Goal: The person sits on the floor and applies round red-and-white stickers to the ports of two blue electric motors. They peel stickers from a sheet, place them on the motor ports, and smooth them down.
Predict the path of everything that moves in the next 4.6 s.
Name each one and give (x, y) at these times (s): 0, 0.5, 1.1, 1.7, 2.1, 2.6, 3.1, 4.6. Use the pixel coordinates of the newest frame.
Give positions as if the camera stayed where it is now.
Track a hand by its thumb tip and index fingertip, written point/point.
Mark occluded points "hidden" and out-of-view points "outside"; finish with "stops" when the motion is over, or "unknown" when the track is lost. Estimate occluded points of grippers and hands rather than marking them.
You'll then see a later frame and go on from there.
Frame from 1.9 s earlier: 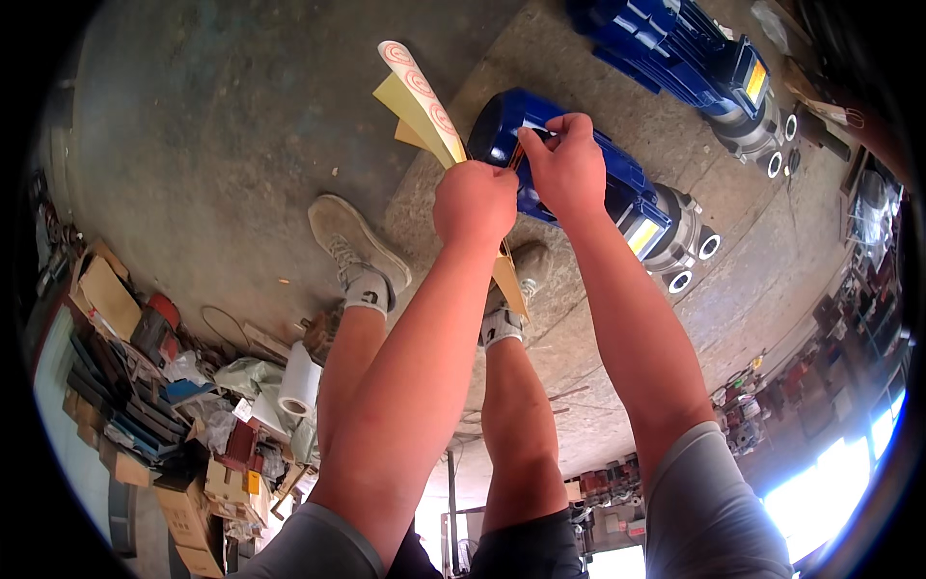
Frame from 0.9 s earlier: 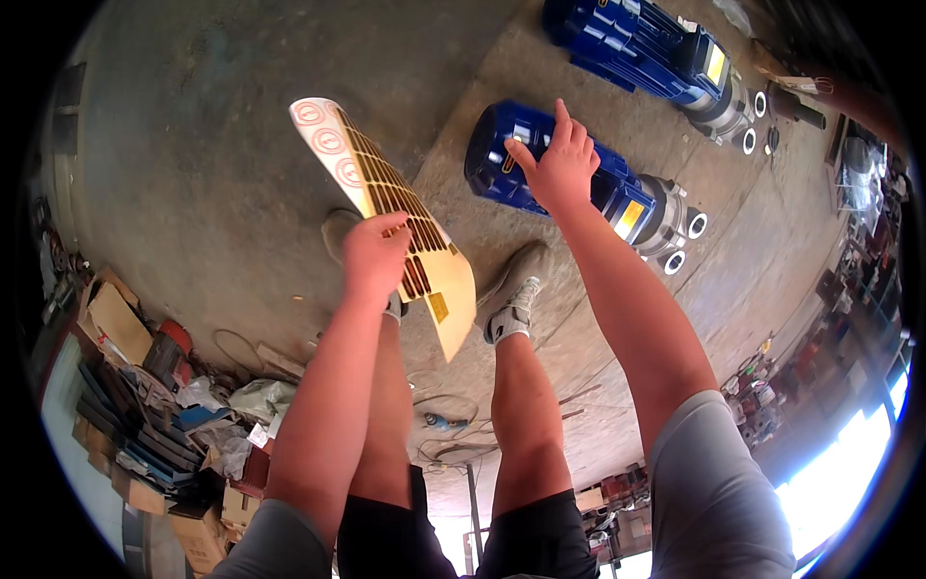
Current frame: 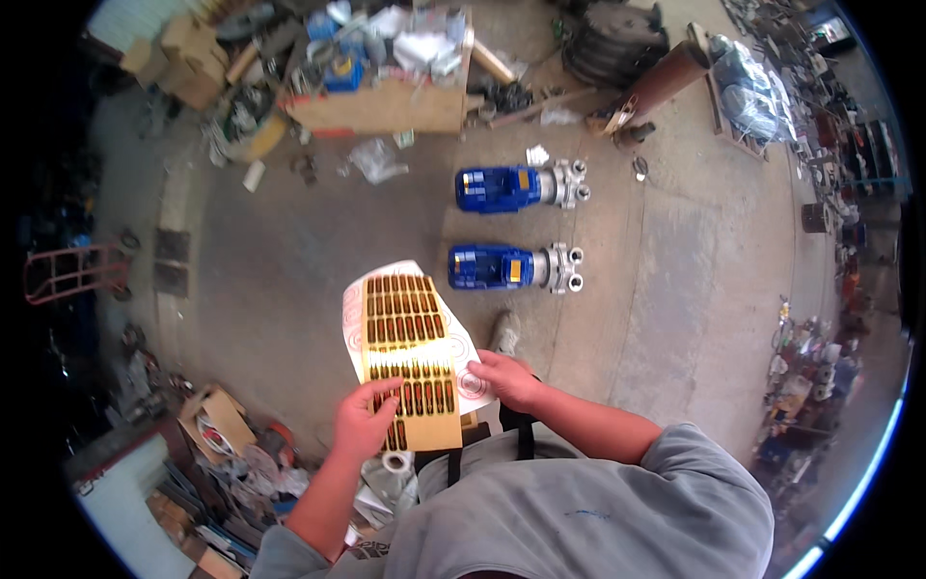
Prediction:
bunch of sticker sheets: (411, 352) (399, 461) (427, 424) (442, 424) (443, 468) (496, 465) (615, 491) (814, 327)
left hand: (390, 403)/(394, 387) (347, 487)/(289, 438) (379, 420)/(375, 385) (356, 490)/(366, 416) (386, 459)/(401, 381) (411, 480)/(440, 431) (600, 471)/(624, 455) (778, 281)/(769, 275)
right hand: (467, 362)/(454, 360) (437, 454)/(422, 400) (492, 419)/(485, 388) (535, 407)/(513, 386) (507, 478)/(509, 416) (537, 493)/(557, 449) (655, 490)/(661, 461) (836, 349)/(835, 332)

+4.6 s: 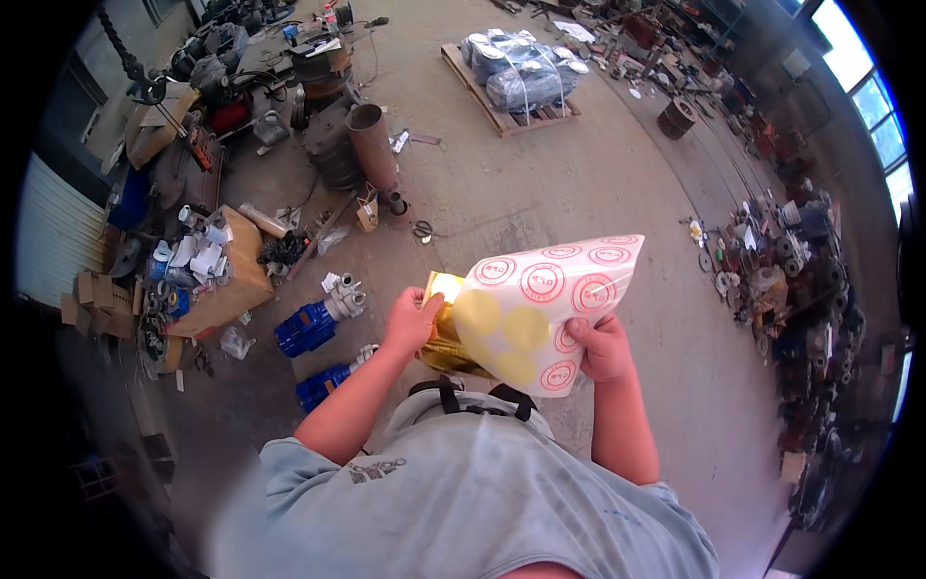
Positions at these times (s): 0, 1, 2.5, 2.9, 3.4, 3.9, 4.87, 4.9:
bunch of sticker sheets: (532, 311) (379, 202) (351, 404) (371, 387) (367, 391) (368, 398) (436, 388) (438, 387)
round red-and-white sticker: hidden (381, 245) (381, 396) (393, 378) (384, 384) (389, 387) (389, 363) (391, 362)
round red-and-white sticker: hidden (336, 239) (365, 414) (381, 391) (375, 396) (378, 400) hidden hidden
left hand: (439, 299)/(433, 297) (349, 271)/(353, 253) (372, 408)/(374, 387) (385, 389)/(389, 373) (379, 395)/(381, 383) (378, 398)/(375, 394) (430, 362)/(427, 360) (430, 357)/(428, 356)
right hand: (570, 324)/(561, 298) (424, 177)/(401, 173) (368, 393)/(363, 398) (385, 375)/(381, 377) (377, 381)/(373, 381) (383, 380)/(379, 382) (381, 363)/(381, 361) (384, 361)/(384, 359)

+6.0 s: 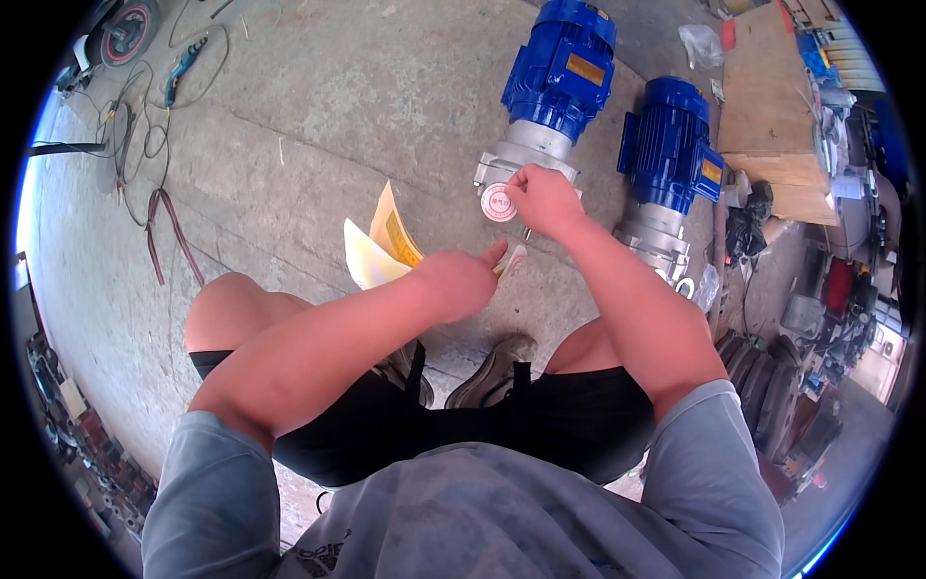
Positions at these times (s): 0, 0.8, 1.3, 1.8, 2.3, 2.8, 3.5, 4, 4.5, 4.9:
bunch of sticker sheets: (394, 253) (399, 239) (397, 239) (402, 236) (399, 235) (400, 232) (385, 268) (379, 269) (378, 271) (473, 215)
left hand: (460, 290)/(482, 263) (458, 280)/(463, 274) (465, 278)/(465, 273) (468, 275)/(468, 266) (463, 277)/(478, 240) (481, 267)/(490, 223) (467, 325)/(467, 307) (458, 326)/(456, 315) (452, 345)/(446, 341) (446, 164)/(463, 169)
right hand: (509, 190)/(520, 187) (514, 190)/(520, 190) (510, 190)/(521, 188) (513, 190)/(525, 186) (513, 189)/(527, 191) (521, 215)/(530, 200) (497, 217)/(528, 190) (491, 198)/(528, 192) (514, 196)/(527, 185) (595, 154)/(607, 140)

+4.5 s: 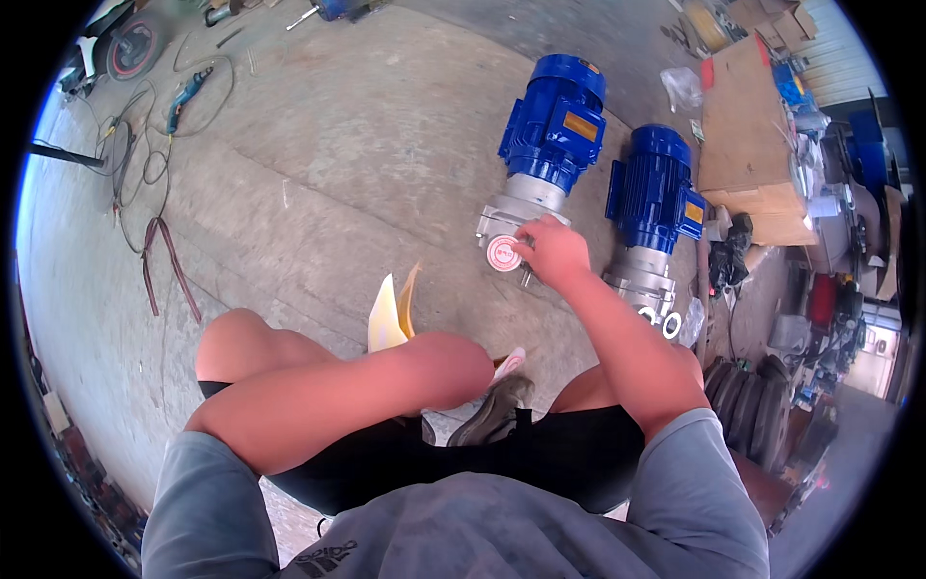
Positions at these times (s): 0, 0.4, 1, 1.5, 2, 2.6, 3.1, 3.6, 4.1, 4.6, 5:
bunch of sticker sheets: (394, 318) (494, 270) (538, 180) (538, 190) (531, 194) (492, 271) (448, 314) (448, 298) (452, 289) (451, 280) (450, 278)
round red-and-white sticker: hidden (494, 313) (540, 248) (539, 245) (534, 247) (605, 271) (551, 277) stops
round red-and-white sticker: hidden (468, 221) (482, 175) (486, 175) (478, 173) hidden hidden hidden hidden hidden hidden
left hand: (465, 387)/(458, 383) (473, 225)/(484, 228) (507, 232)/(512, 188) (523, 223)/(530, 188) (517, 217)/(515, 180) (419, 285)/(442, 260) (509, 371)/(526, 356) (505, 347)/(501, 346) (506, 335)/(504, 334) (509, 326)/(507, 326) (513, 326)/(531, 298)
right hand: (515, 247)/(526, 237) (596, 213)/(607, 199) (539, 248)/(552, 208) (554, 235)/(561, 220) (555, 239)/(567, 240) (624, 258)/(625, 255) (559, 267)/(562, 264) (560, 259)/(564, 258) (559, 259)/(564, 258) (559, 260)/(565, 258) (563, 253)/(571, 249)

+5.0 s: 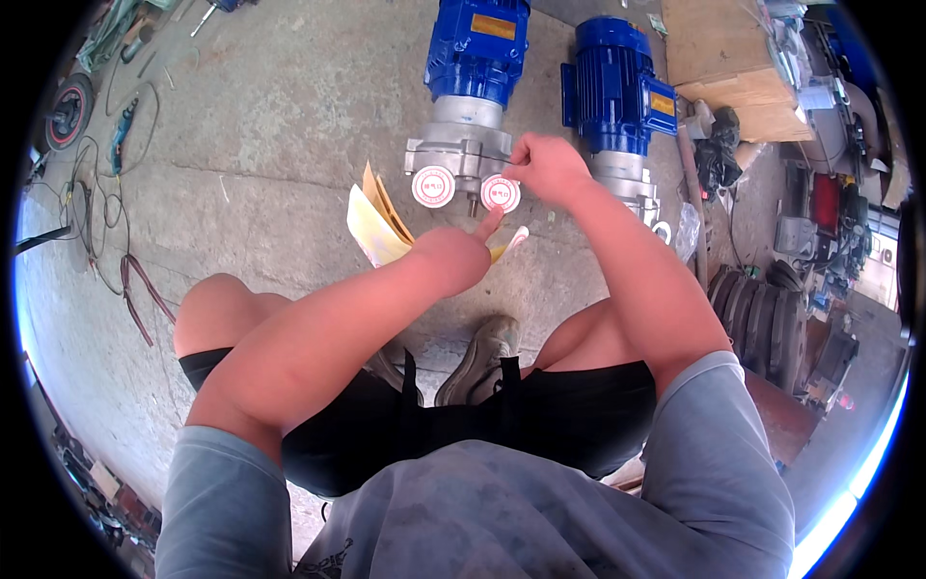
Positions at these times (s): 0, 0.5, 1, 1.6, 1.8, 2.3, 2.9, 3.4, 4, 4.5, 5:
bunch of sticker sheets: (385, 227) (376, 300) (358, 174) (356, 61) (388, 42) (422, 55) (694, 275) (776, 285) (833, 336) (743, 300) (751, 262)
round red-and-white sticker: hidden hidden hidden outside outside outside (669, 237) (751, 322) (818, 373) (735, 330) (723, 310)
left hand: (463, 265)/(483, 229) (456, 351)/(481, 318) (310, 184)/(327, 146) (317, 23)/(334, 10) (349, 4)/outside outside (688, 283)/(680, 233) (735, 360)/(750, 313) (811, 400)/(815, 364) (736, 352)/(732, 330) (725, 336)/(721, 296)
right hand: (510, 172)/(521, 166) (496, 182)/(505, 178) (522, 199)/(521, 186) (503, 186)/(534, 194) (488, 198)/(524, 196) (514, 203)/(520, 190) (774, 201)/(774, 183) (787, 338)/(807, 323) (841, 395)/(843, 377) (808, 281)/(831, 208) (761, 323)/(779, 299)

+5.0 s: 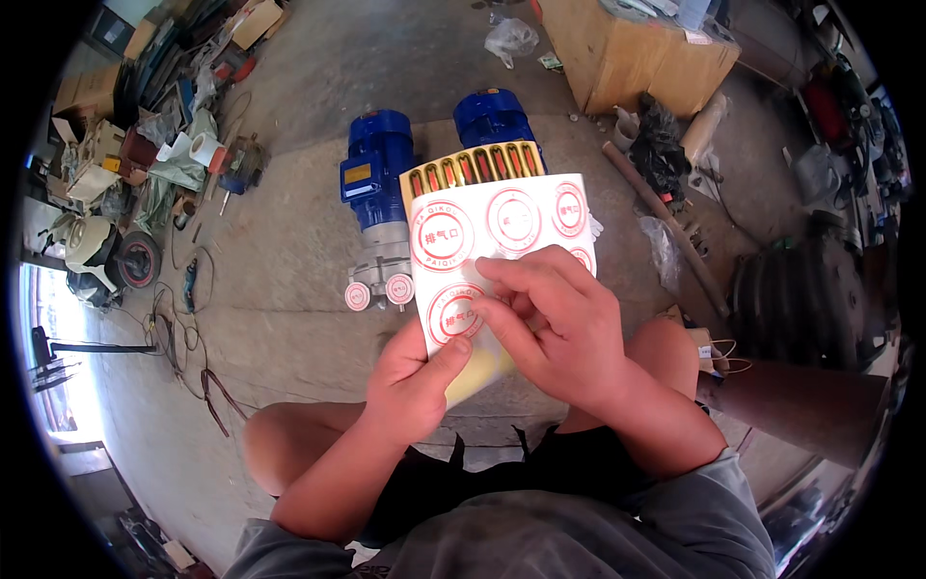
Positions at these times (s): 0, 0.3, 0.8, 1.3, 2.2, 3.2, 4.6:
bunch of sticker sheets: (492, 253) (488, 264) (494, 271) (495, 276) (508, 283) (501, 285) (490, 298)
round red-and-white sticker: (457, 316) (453, 322) (466, 333) (469, 343) (485, 350) (477, 351) (502, 376)
left hand: (458, 340)/(474, 303) (424, 314)/(465, 299) (433, 317)/(477, 316) (443, 310)/(485, 319) (465, 316)/(502, 327) (455, 315)/(494, 324) (422, 277)/(448, 282)
right hand: (483, 312)/(489, 275) (471, 319)/(469, 288) (488, 323)/(486, 307) (494, 331)/(494, 323) (504, 338)/(504, 334) (498, 341)/(495, 337) (529, 369)/(536, 367)

